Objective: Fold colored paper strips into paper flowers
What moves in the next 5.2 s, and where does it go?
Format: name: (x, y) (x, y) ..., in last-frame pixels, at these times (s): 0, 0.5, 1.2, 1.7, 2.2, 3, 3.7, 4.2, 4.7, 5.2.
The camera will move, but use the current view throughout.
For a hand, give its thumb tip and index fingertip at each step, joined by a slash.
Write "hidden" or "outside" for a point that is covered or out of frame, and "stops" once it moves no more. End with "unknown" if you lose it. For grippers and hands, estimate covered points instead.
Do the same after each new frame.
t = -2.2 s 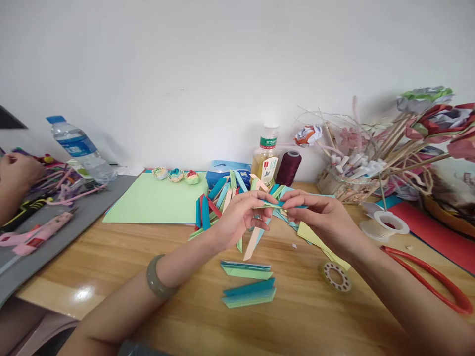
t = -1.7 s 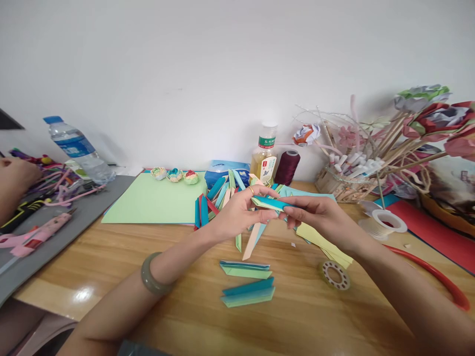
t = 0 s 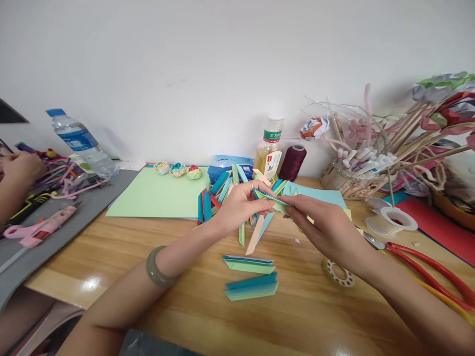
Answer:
stack of green and blue folded paper strips: (272, 201) (273, 207) (272, 204) (270, 205) (269, 200) (268, 201) (260, 186) (233, 167) (227, 161) (227, 160)
left hand: (275, 202)/(273, 198) (279, 216)/(266, 211) (272, 216)/(272, 201) (277, 206)/(275, 222) (275, 202)/(274, 215) (274, 204)/(274, 217) (261, 185)/(261, 202) (238, 163)/(240, 178) (231, 157)/(236, 171) (232, 156)/(235, 173)
right hand: (287, 209)/(271, 202) (296, 207)/(277, 201) (285, 201)/(279, 203) (280, 202)/(274, 204) (277, 199)/(272, 195) (276, 200)/(272, 197) (280, 192)/(275, 194) (267, 218)/(257, 218) (249, 220)/(243, 219) (252, 228)/(247, 227)

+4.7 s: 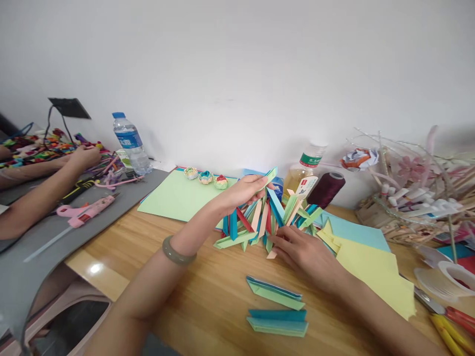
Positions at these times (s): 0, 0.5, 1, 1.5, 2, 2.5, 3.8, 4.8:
stack of green and blue folded paper strips: (266, 181) (267, 180) (268, 180) (268, 180) (266, 180) (267, 188) (297, 218) (303, 221)
blue folded paper strip: hidden hidden hidden hidden (283, 200) (295, 193) (299, 214) (306, 217)
left hand: (272, 177)/(274, 191) (273, 177)/(273, 193) (273, 177)/(274, 192) (272, 177)/(275, 191) (273, 177)/(273, 190) (276, 182)/(276, 195) (306, 218)/(296, 234) (295, 233)/(314, 230)
right hand: (278, 245)/(270, 241) (281, 254)/(274, 251) (256, 244)/(245, 238) (256, 240)/(258, 224) (294, 212)/(286, 207) (306, 208)/(301, 204) (301, 215)/(297, 207) (316, 218)/(309, 218)

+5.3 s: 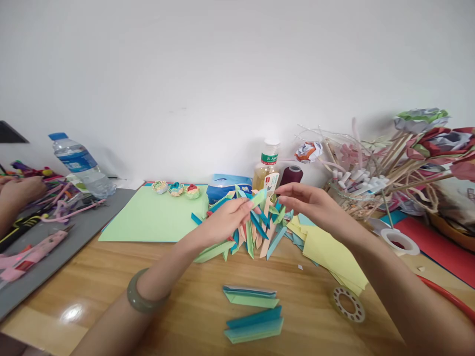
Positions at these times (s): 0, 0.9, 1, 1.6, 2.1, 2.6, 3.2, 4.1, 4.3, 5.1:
stack of green and blue folded paper strips: (256, 201) (245, 190) (246, 191) (246, 189) (246, 189) (248, 192) (248, 194) (247, 191) (247, 191) (244, 189)
left hand: (257, 200)/(253, 217) (249, 190)/(252, 203) (250, 190)/(252, 204) (248, 189)/(253, 201) (248, 190)/(252, 203) (251, 191)/(256, 205) (251, 193)/(255, 205) (251, 191)/(255, 203) (251, 192)/(255, 203) (247, 189)/(249, 202)
right hand: (279, 199)/(273, 199) (285, 208)/(271, 206) (291, 211)/(272, 205) (297, 199)/(287, 199) (294, 199)/(283, 200) (310, 205)/(288, 202) (286, 206)/(275, 209) (291, 203)/(281, 207) (289, 215)/(275, 219) (282, 206)/(270, 204)

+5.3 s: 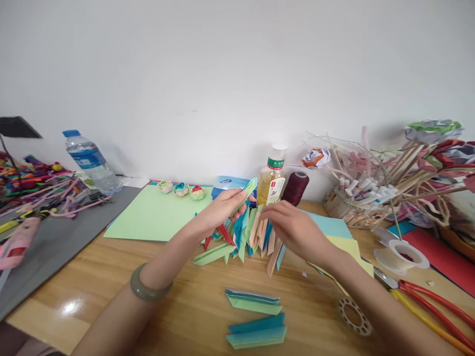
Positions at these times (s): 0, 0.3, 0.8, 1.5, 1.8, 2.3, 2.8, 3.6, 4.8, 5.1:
stack of green and blue folded paper strips: (249, 190) (247, 188) (246, 183) (245, 182) (244, 181) (238, 174) (234, 175) (235, 180) (245, 195) (245, 194)
left hand: (251, 190)/(252, 203) (248, 188)/(252, 202) (244, 183)/(251, 198) (242, 183)/(248, 197) (240, 181)/(248, 197) (233, 175)/(244, 188) (231, 176)/(239, 188) (236, 180)/(241, 191) (248, 194)/(246, 204) (248, 195)/(246, 204)
right hand: (273, 222)/(260, 222) (239, 257)/(228, 248) (246, 241)/(241, 236) (240, 242)/(232, 239) (242, 233)/(242, 234) (246, 197)/(237, 191) (260, 194)/(260, 190) (256, 203)/(254, 202) (287, 223)/(296, 235) (278, 210)/(290, 226)

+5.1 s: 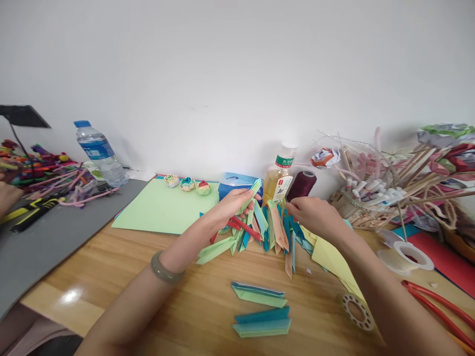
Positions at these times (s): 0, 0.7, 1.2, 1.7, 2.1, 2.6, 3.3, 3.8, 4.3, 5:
stack of green and blue folded paper strips: (253, 191) (255, 193) (250, 190) (261, 196) (259, 199) (268, 227) (261, 269) (258, 263) stops
stack of teal and green folded paper strips: (262, 322) (262, 322) (262, 322) (262, 322) (262, 322) (262, 322) (262, 322) (264, 321) (264, 325) (272, 328)
peach folded paper strip: (279, 225) (280, 229) (282, 206) (267, 201) (263, 202) (272, 228) (265, 280) (258, 278) stops
peach folded paper strip: hidden hidden hidden hidden hidden (290, 233) (296, 236) outside (263, 341) (273, 339)
left hand: (258, 191)/(255, 201) (262, 191)/(255, 205) (257, 186)/(259, 197) (267, 193)/(270, 193) (268, 197)/(275, 199) (273, 231)/(268, 241) (257, 283)/(256, 276) (243, 323)/(252, 316) (244, 317)/(257, 319) (244, 333)/(257, 341)
right hand: (286, 208)/(296, 224) (277, 218)/(286, 227) (285, 204)/(288, 216) (265, 199)/(263, 208) (266, 203)/(274, 213) (291, 220)/(295, 227) (307, 246)/(309, 252) outside outside/(278, 347) (287, 331)/(277, 318)

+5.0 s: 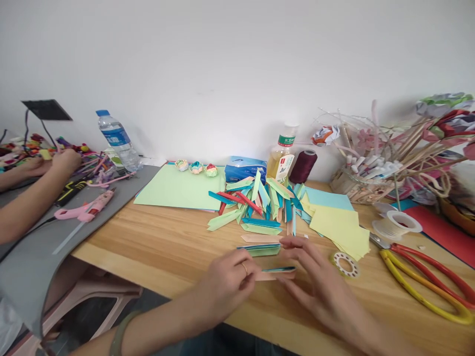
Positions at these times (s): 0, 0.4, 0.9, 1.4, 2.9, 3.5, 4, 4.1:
stack of teal and green folded paper strips: (273, 271) (284, 266) (294, 212) (292, 219) (288, 212) stops
peach folded paper strip: (273, 277) (289, 272) (300, 214) (299, 222) (295, 223) (294, 213) stops
left hand: (250, 274)/(261, 280) (295, 273)/(299, 268) (308, 205)/(310, 210) (296, 202)/(307, 203) (297, 203)/(308, 197) stops
right hand: (284, 271)/(277, 263) (294, 255)/(283, 249) (290, 237)/(302, 184) (285, 247)/(301, 195) (288, 250)/(291, 210) (300, 232)/(295, 234) (295, 233)/(290, 238) (295, 230)/(289, 238)

